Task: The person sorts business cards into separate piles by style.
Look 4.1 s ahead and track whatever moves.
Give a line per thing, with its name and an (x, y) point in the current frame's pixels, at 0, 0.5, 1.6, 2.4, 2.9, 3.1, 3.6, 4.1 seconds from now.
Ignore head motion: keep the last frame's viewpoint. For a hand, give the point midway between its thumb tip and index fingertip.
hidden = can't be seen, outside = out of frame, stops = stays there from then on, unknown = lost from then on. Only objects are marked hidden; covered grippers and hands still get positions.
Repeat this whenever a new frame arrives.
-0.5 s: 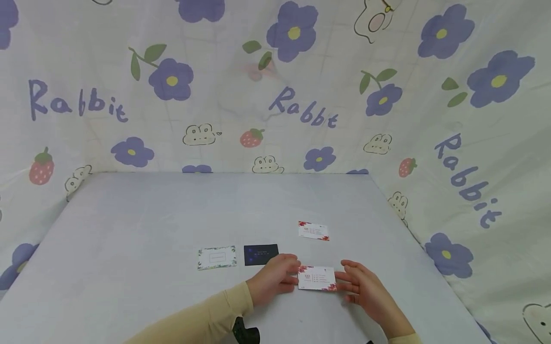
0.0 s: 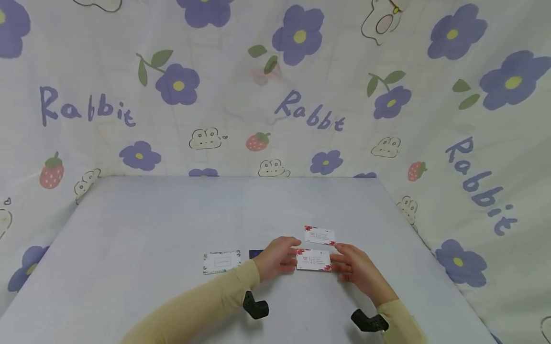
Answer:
left hand: (300, 236) (300, 234) (290, 230) (298, 220) (311, 213) (315, 214) (313, 215) (310, 213)
right hand: (334, 239) (330, 237) (333, 237) (338, 231) (340, 222) stops

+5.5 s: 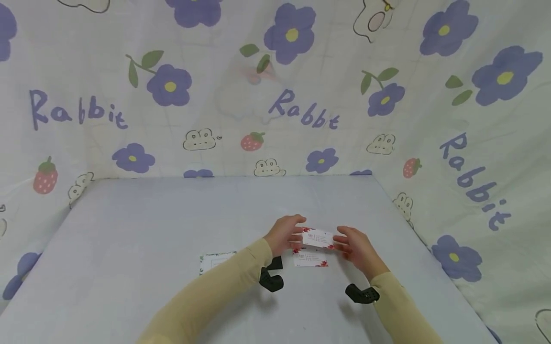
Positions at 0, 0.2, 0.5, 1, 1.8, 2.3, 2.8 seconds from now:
white business card with red flowers: (318, 238) (317, 240) (315, 243) (313, 252) (309, 256) stops
left hand: (305, 214) (304, 216) (299, 221) (295, 229) (296, 235) stops
right hand: (338, 223) (338, 224) (335, 225) (333, 232) (327, 237) stops

